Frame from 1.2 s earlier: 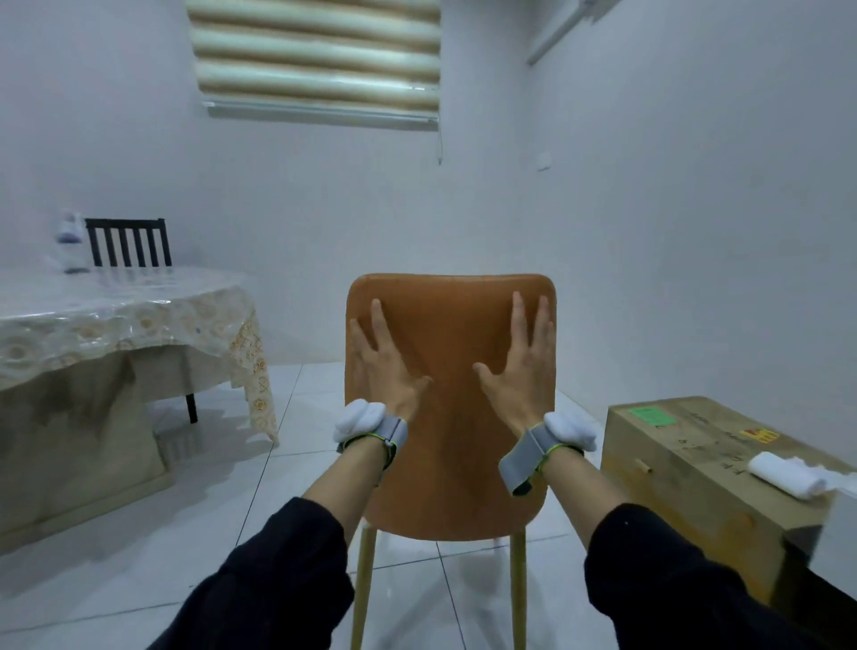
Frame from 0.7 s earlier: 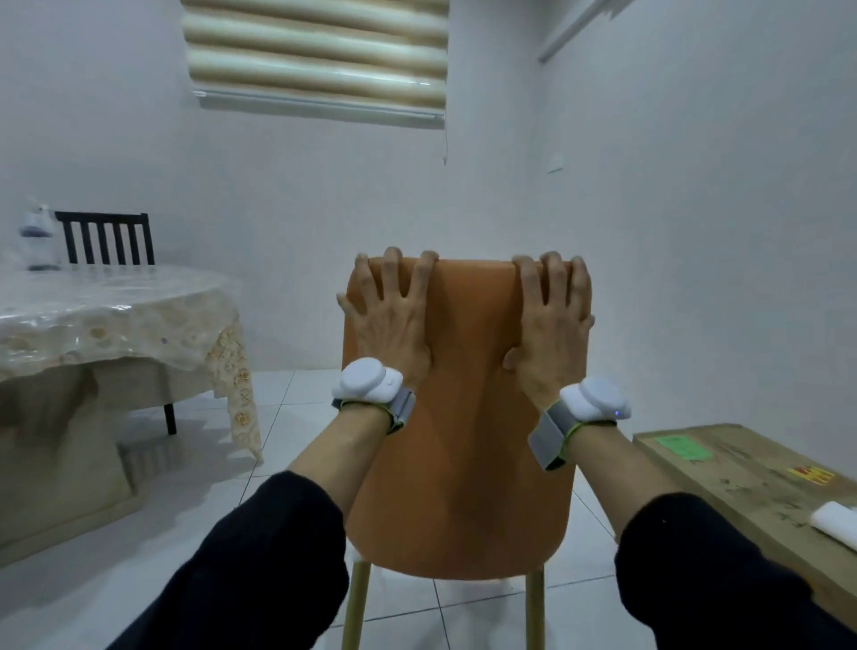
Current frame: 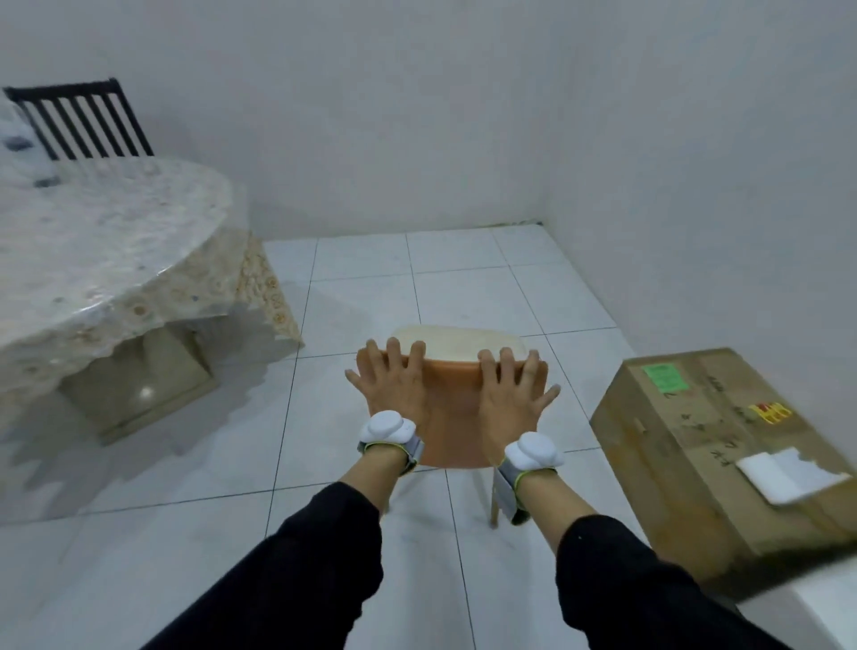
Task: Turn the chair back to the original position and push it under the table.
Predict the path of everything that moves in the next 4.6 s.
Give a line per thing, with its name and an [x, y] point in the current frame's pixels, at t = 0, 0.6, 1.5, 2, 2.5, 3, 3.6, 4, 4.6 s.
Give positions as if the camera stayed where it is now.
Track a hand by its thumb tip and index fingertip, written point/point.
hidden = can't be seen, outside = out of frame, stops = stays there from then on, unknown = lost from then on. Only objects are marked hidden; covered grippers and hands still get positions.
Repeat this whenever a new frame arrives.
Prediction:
brown-backed chair with cream seat: [453, 405] [451, 368] [403, 405] [270, 480] [152, 541] [152, 548] [100, 461] [18, 383] [22, 336]
left hand: [409, 400]/[417, 350] [398, 390]/[421, 347] [344, 426]/[366, 414] [209, 542]/[228, 520] [135, 617]/[137, 577] [131, 553]/[3, 617] [75, 466]/outside outside outside
right hand: [493, 399]/[488, 359] [503, 394]/[484, 355] [441, 434]/[420, 410] [343, 495]/[309, 487] [206, 545]/[195, 518] [158, 511]/[269, 455] [95, 431]/[191, 407] [18, 355]/[66, 370] [22, 301]/[106, 313]

